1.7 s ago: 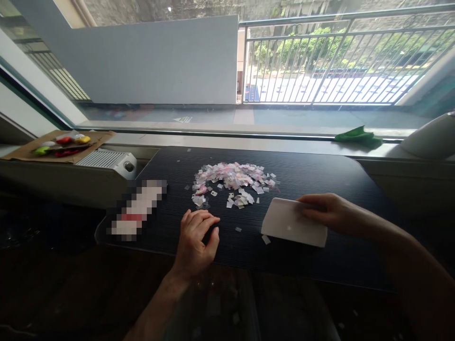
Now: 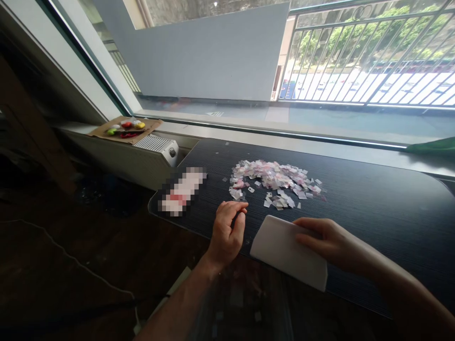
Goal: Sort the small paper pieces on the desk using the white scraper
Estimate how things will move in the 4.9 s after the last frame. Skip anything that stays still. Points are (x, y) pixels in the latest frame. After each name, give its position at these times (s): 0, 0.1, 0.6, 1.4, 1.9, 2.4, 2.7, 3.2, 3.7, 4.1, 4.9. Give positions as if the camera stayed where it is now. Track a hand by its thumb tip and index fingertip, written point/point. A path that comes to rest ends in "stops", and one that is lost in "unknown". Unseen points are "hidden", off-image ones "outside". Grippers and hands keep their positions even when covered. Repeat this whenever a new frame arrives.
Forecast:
white plastic scraper: (289, 251) (288, 253) (301, 211) (328, 242) (338, 239) (335, 240) (333, 231) (341, 242) (346, 239) (325, 232) (320, 233)
right hand: (292, 236)/(284, 238) (290, 239)/(281, 240) (313, 209)/(305, 206) (344, 238)/(327, 229) (356, 237)/(335, 227) (367, 247)/(345, 238) (355, 234)/(335, 224) (365, 243)/(343, 233) (368, 243)/(346, 232) (350, 233)/(329, 225) (341, 234)/(321, 227)

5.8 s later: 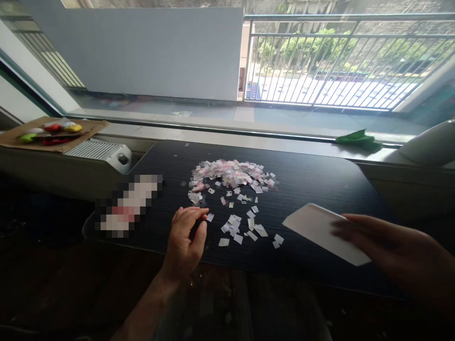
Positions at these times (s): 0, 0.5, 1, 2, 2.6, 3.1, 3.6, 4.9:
white plastic scraper: (325, 232) (302, 246) (311, 260) (282, 233) (307, 254) (291, 229) (288, 234) (281, 240)
right hand: (336, 232)/(327, 225) (305, 232)/(295, 232) (312, 246)/(301, 245) (283, 222)/(278, 223) (305, 241)/(298, 243) (293, 220)/(286, 220) (289, 222)/(282, 223) (300, 241)/(282, 244)

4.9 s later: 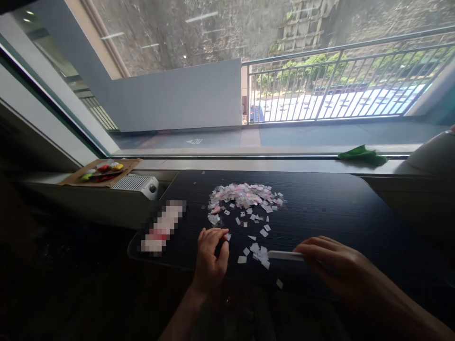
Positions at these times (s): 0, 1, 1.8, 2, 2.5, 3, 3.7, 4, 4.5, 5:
white plastic scraper: (293, 256) (329, 272) (328, 267) (329, 276) (315, 244) (311, 257) (309, 262) (314, 263) (292, 239) (296, 253)
left hand: (224, 241)/(229, 234) (265, 268)/(278, 258) (230, 242)/(235, 232) stops
right hand: (309, 256)/(295, 259) (342, 264)/(328, 258) (331, 254)/(325, 258) (330, 262)/(322, 265) (321, 235)/(313, 236) (312, 245)/(307, 250) (313, 253)/(311, 261) (316, 253)/(313, 260) (301, 236)/(291, 239) (307, 248)/(299, 255)

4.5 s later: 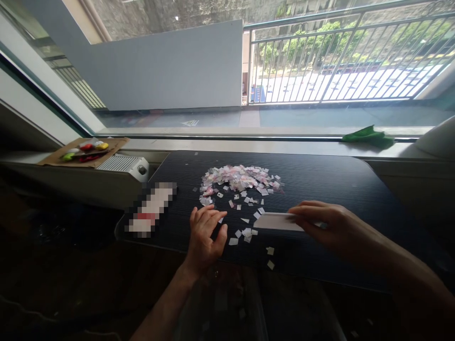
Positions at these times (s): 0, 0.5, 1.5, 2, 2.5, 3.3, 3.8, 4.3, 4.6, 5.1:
white plastic scraper: (286, 222) (290, 236) (319, 257) (304, 248) (311, 248) (291, 236) (317, 238) (310, 248) (319, 254) (275, 218)
right hand: (296, 220)/(285, 223) (301, 231)/(292, 237) (318, 243)/(315, 247) (305, 235)/(301, 239) (313, 236)/(307, 241) (291, 223)/(287, 227) (315, 226)/(314, 231) (310, 235)/(305, 238) (318, 242)/(312, 244) (282, 211)/(278, 214)

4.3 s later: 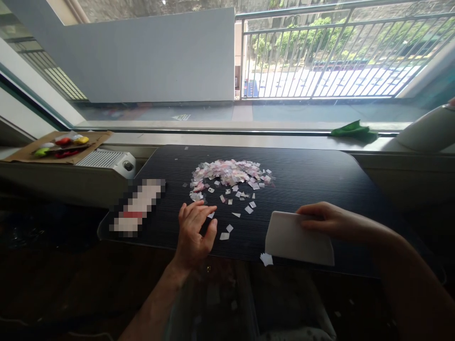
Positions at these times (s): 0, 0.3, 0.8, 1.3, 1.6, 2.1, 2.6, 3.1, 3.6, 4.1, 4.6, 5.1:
white plastic scraper: (299, 239) (307, 245) (266, 211) (260, 225) (243, 234) (256, 229) (281, 243) (284, 227) (326, 239) (316, 251) (303, 244) (303, 240)
left hand: (213, 219)/(218, 211) (213, 219)/(217, 211) (212, 219)/(217, 209) (207, 216)/(214, 207) stops
right hand: (300, 227)/(295, 230) (306, 233)/(301, 235) (273, 204)/(269, 208) (265, 221)/(257, 231) (264, 229)/(246, 237) (275, 225)/(258, 229) (313, 246)/(291, 245) (308, 229)/(290, 231) (333, 226)/(324, 225) (320, 237)/(309, 236) (308, 232)/(298, 232) (312, 227)/(301, 226)

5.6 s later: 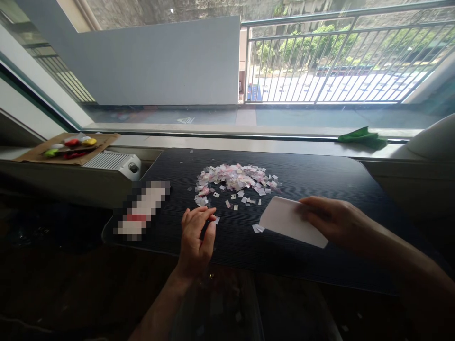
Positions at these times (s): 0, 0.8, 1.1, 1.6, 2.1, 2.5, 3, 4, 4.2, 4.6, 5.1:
white plastic scraper: (294, 222) (290, 234) (294, 245) (286, 233) (252, 226) (278, 208) (282, 217) (248, 208) (246, 216) (249, 224) (244, 215)
left hand: (210, 223)/(216, 212) (210, 223)/(216, 212) (210, 223)/(216, 212) (200, 220)/(210, 212) (189, 219)/(196, 211) stops
right hand: (301, 210)/(291, 212) (294, 223)/(287, 225) (295, 233)/(291, 238) (299, 227)/(290, 226) (265, 223)/(251, 221) (294, 210)/(283, 207) (294, 216)/(279, 214) (260, 210)/(247, 208) (258, 213)/(246, 215) (258, 224)/(246, 223) (255, 213)/(245, 214)

